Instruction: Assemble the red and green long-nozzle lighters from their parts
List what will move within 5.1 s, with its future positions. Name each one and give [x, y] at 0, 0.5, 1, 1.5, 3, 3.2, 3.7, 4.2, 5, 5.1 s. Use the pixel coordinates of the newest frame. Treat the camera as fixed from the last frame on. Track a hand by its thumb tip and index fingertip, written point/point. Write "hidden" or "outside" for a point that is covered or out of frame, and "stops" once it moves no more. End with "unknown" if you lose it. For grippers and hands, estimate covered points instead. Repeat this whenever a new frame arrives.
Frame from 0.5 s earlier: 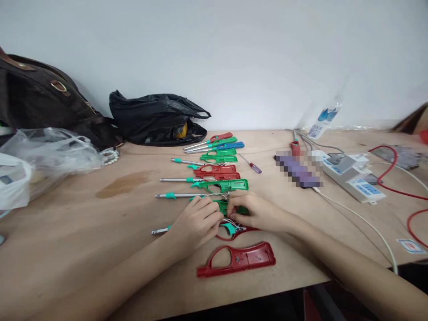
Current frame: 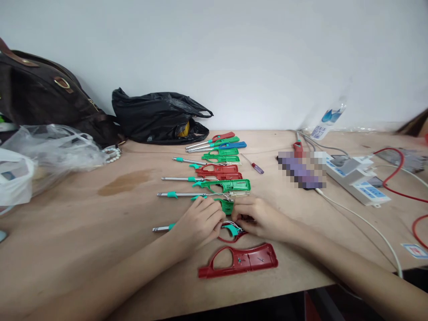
right hand: [239, 220]/[236, 227] [238, 227]/[234, 227] [237, 234]/[233, 225] [237, 232]/[234, 227] [246, 229]/[235, 221] [249, 228]/[239, 224] [253, 227]/[246, 230] [237, 232]/[231, 222] [228, 235]/[224, 226] [228, 234]/[225, 228]

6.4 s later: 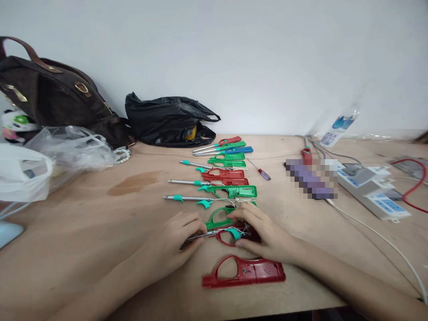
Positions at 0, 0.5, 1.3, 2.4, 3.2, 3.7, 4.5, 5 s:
red lighter casing cover: [245, 272] [245, 272] [245, 272] [245, 272] [245, 272] [245, 272] [247, 250] [247, 223]
metal lighter nozzle with teal collar: [194, 237] [200, 236] [210, 235] [186, 234] stops
left hand: [199, 235]/[203, 239] [199, 234]/[205, 243] [205, 235]/[204, 246] [209, 228]/[207, 240] stops
right hand: [237, 240]/[229, 225] [225, 249]/[219, 245] [225, 249]/[219, 245] [266, 266]/[268, 280] [280, 229]/[280, 238] [280, 219]/[283, 230] [279, 256]/[253, 243] [252, 230]/[242, 211]

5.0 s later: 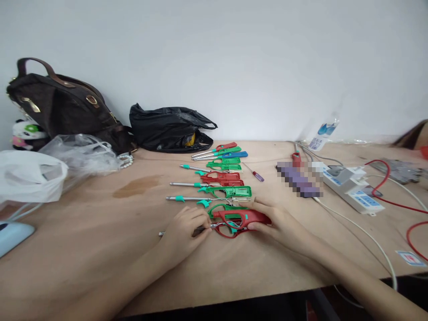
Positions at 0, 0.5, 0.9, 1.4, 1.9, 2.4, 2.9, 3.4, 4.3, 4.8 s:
red lighter casing cover: [242, 218] [240, 223] [239, 224] [239, 226] stops
left hand: [207, 226]/[205, 234] [206, 227]/[206, 232] [205, 227]/[207, 225] [207, 226]/[215, 227] [208, 225]/[215, 227] [208, 224]/[211, 233] stops
right hand: [247, 223]/[238, 207] [245, 228]/[237, 217] [243, 229]/[236, 220] [243, 232]/[235, 222] stops

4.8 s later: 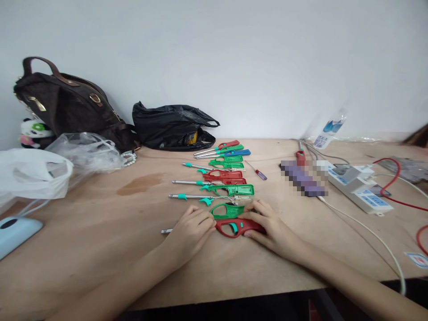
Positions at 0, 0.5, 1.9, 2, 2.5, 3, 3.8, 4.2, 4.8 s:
red lighter casing half with trigger: [241, 230] [241, 234] [241, 228] [241, 228] [240, 229] [240, 229] [239, 229] [245, 235] [250, 236]
red lighter casing cover: [242, 226] [241, 229] [241, 224] [241, 224] [240, 224] [240, 224] [239, 224] [245, 232] [252, 233]
metal lighter nozzle with teal collar: [190, 228] [181, 225] [179, 223] [178, 224] [178, 227] [179, 226] [175, 224] [183, 207] [216, 180]
left hand: [213, 222]/[214, 231] [207, 234]/[216, 233] [217, 225]/[222, 223] [218, 225]/[221, 224] [220, 227]/[220, 225] [222, 227]/[224, 225] [215, 224]/[216, 228] [240, 226]/[232, 233] [199, 172]/[204, 163]
right hand: [245, 231]/[238, 222] [252, 239]/[244, 229] [248, 232]/[242, 225] [249, 232]/[242, 224] [250, 231]/[242, 223] [251, 231]/[245, 227] [256, 230]/[250, 228] [242, 241]/[242, 242] [238, 221]/[242, 239]

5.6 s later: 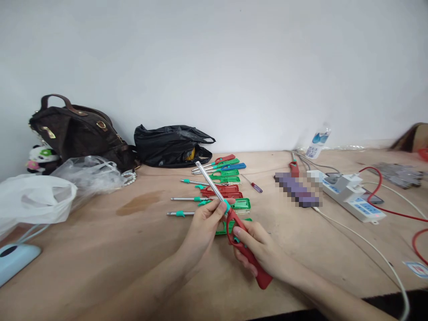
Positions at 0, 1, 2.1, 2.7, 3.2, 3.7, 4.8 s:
red lighter casing half with trigger: [245, 243] [237, 231] [241, 221] [241, 222] [247, 206] [225, 198] [222, 204]
red lighter casing cover: [246, 240] [239, 228] [243, 218] [243, 220] [248, 203] [226, 195] [223, 200]
metal lighter nozzle with teal collar: [213, 185] [210, 165] [212, 156] [219, 163] [211, 158] [171, 175] [176, 176]
left hand: [232, 202]/[236, 206] [222, 173]/[229, 191] [223, 165]/[228, 185] [231, 170]/[234, 189] [234, 169]/[237, 182] [221, 190]/[218, 190] [202, 180]/[200, 192]
right hand: [231, 226]/[236, 244] [226, 211]/[230, 232] [232, 195]/[231, 219] [237, 197]/[235, 222] [244, 197]/[237, 216] [229, 212]/[230, 215] [229, 218]/[226, 214]

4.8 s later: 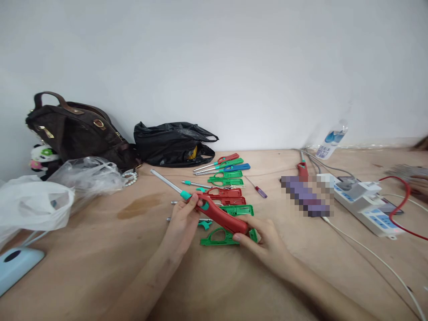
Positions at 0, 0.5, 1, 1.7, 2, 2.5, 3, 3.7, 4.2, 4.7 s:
red lighter casing half with trigger: [223, 218] [223, 219] [223, 213] [226, 220] [230, 225] [231, 228] [228, 225] [227, 227] [227, 229] [231, 227]
red lighter casing cover: [224, 215] [224, 215] [224, 209] [227, 217] [231, 222] [232, 224] [229, 221] [229, 224] [229, 225] [233, 224]
metal lighter nozzle with teal collar: [174, 187] [181, 196] [173, 177] [165, 190] [165, 198] [174, 195] [180, 185] [184, 184] [185, 183] [176, 196]
left hand: [202, 193]/[200, 204] [205, 194]/[203, 200] [215, 201]/[216, 189] [225, 219]/[221, 212] [233, 228]/[231, 218] [238, 232]/[231, 223] [233, 220]/[224, 217] [234, 220]/[222, 219] [233, 222]/[224, 219] [238, 230]/[233, 221]
right hand: [230, 236]/[227, 227] [239, 222]/[229, 226] [242, 216]/[238, 230] [239, 229]/[231, 221] [245, 233]/[237, 223] [247, 232]/[236, 230] [236, 234]/[238, 230] [234, 234]/[239, 232] [235, 234]/[239, 232] [246, 235]/[238, 230]

